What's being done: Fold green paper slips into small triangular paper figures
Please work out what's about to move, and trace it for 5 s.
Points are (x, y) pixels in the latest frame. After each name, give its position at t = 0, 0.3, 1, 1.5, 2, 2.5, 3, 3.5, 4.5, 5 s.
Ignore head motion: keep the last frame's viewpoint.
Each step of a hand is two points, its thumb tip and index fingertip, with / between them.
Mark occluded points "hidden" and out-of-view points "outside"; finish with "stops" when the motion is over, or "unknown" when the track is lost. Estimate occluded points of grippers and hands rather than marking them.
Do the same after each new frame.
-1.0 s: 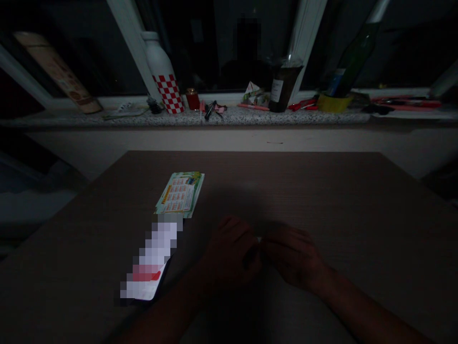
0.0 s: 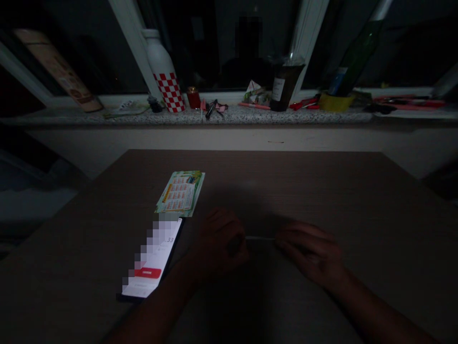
green and white folded paper slip: (260, 239) (276, 226) (262, 237) (258, 238) (257, 239) (256, 241) (260, 224) (264, 231) (259, 236) (258, 236)
left hand: (241, 240)/(244, 242) (229, 231)/(230, 233) (259, 255)/(258, 222) (256, 250)/(258, 226) (251, 248)/(256, 226) (251, 250)/(255, 223) (257, 251)/(264, 235) (252, 254)/(263, 254) (239, 251)/(263, 248) (241, 254)/(255, 251)
right hand: (281, 243)/(274, 241) (291, 229)/(288, 230) (278, 229)/(272, 228) (276, 236)/(272, 224) (272, 242)/(269, 238) (271, 245)/(269, 248) (274, 231)/(272, 235) (273, 237)/(272, 229) (266, 245)/(259, 237) (264, 248)/(252, 235)

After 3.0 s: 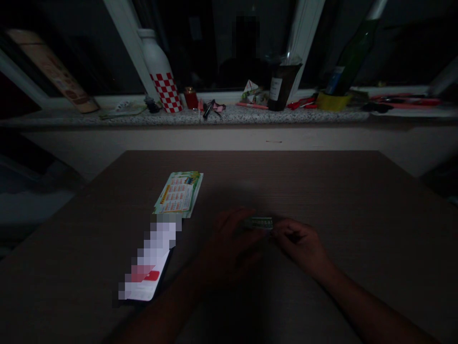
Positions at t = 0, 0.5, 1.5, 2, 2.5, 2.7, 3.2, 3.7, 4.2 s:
green and white folded paper slip: (259, 225) (263, 231) (258, 236) stops
left hand: (256, 252)/(263, 236) (251, 255)/(262, 255) (238, 252)/(262, 248) (240, 255)/(254, 251) (244, 243)/(245, 244) (246, 237)/(245, 240) (248, 234)/(246, 236) stops
right hand: (273, 231)/(271, 235) (272, 238)/(271, 229) (265, 246)/(258, 238) (264, 248)/(251, 236) (264, 250)/(251, 234) (264, 251)/(253, 236) (262, 244)/(255, 235) (264, 249)/(256, 236) (263, 249)/(254, 234)

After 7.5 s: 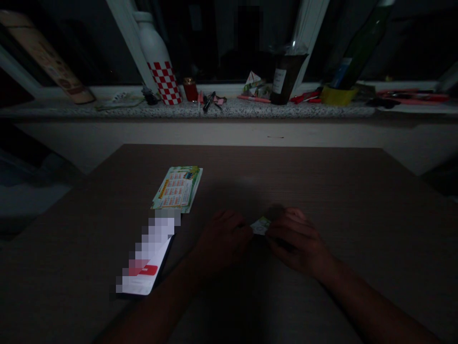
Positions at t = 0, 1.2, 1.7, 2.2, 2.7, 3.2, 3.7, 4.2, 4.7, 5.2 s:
green and white folded paper slip: (260, 226) (265, 244) (263, 241) (265, 238) (265, 243) (266, 246) (258, 246) (256, 247) (259, 242) (260, 236)
left hand: (249, 235)/(249, 237) (257, 250)/(256, 254) (239, 239)/(241, 241) (256, 236)/(251, 218) (256, 239)/(261, 234) (254, 238)/(260, 233) (252, 235)/(247, 228) (259, 246)/(254, 235) (265, 251)/(263, 235) (245, 222)/(258, 226)

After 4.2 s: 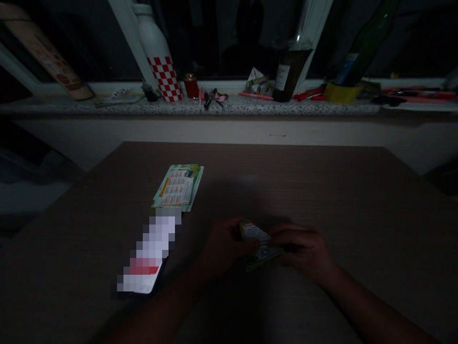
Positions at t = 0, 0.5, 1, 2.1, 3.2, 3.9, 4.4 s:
green and white folded paper slip: (258, 247) (261, 241) (262, 236) (264, 233) stops
left hand: (261, 246)/(256, 234) (268, 251)/(265, 235) (247, 222)/(260, 226) (263, 240)/(262, 228) (262, 239)/(264, 235) stops
right hand: (270, 261)/(268, 248) (270, 240)/(282, 258) (269, 234)/(286, 252) (270, 230)/(289, 249) (272, 229)/(286, 251) (264, 240)/(263, 240) (265, 240)/(264, 243)

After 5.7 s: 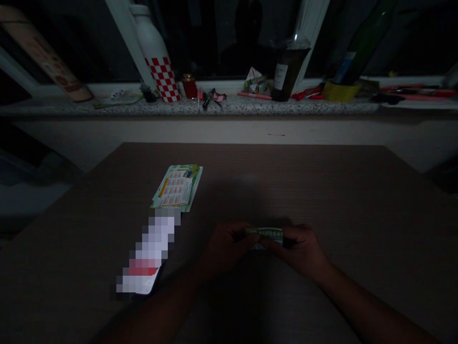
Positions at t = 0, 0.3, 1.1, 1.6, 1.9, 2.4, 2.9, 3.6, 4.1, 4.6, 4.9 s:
green and white folded paper slip: (264, 237) (264, 237) (264, 237) (264, 237) (265, 238) (260, 236) (258, 230) (262, 232) (262, 230) (260, 228) (257, 226)
left hand: (259, 237)/(261, 239) (259, 237)/(260, 240) (259, 237)/(261, 239) (259, 238)/(261, 240) (260, 239)/(260, 243) (255, 233)/(254, 236) (253, 229)/(252, 232) (257, 235)/(256, 238) (255, 233)/(255, 235) (253, 231)/(254, 233) (251, 229)/(252, 231)
right hand: (264, 242)/(265, 246) (264, 242)/(265, 246) (263, 242)/(267, 247) (264, 242)/(267, 247) (264, 241)/(270, 249) (262, 242)/(260, 243) (265, 233)/(264, 236) (273, 226)/(273, 231) (269, 229)/(269, 239) (268, 231)/(265, 236) (265, 233)/(261, 236)

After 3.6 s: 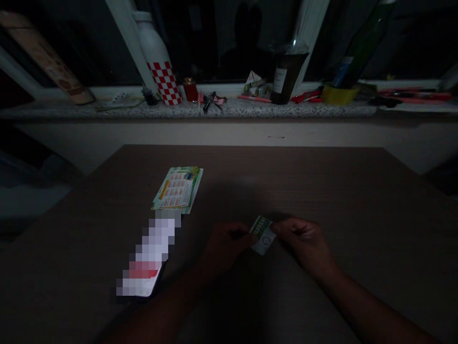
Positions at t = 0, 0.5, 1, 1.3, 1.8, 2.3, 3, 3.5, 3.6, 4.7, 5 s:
green and white folded paper slip: (263, 234) (262, 232) (260, 230) (258, 228) (256, 226) (255, 225) (258, 229) (257, 234) (259, 238) stops
left hand: (257, 237)/(257, 239) (255, 235)/(256, 236) (253, 233)/(254, 235) (251, 231)/(252, 233) (250, 228)/(250, 231) (250, 228)/(248, 230) (251, 231)/(250, 233) (247, 235)/(249, 237) (248, 237)/(251, 238) (251, 251)/(261, 249) (249, 256)/(261, 250)
right hand: (273, 227)/(273, 233) (270, 230)/(270, 240) (268, 233)/(265, 238) (265, 234)/(261, 238) (262, 237)/(257, 240) (260, 239)/(258, 243) (277, 223)/(271, 235) (272, 235)/(270, 237) (270, 243)/(266, 238) (268, 237)/(260, 231) (267, 239)/(259, 232)

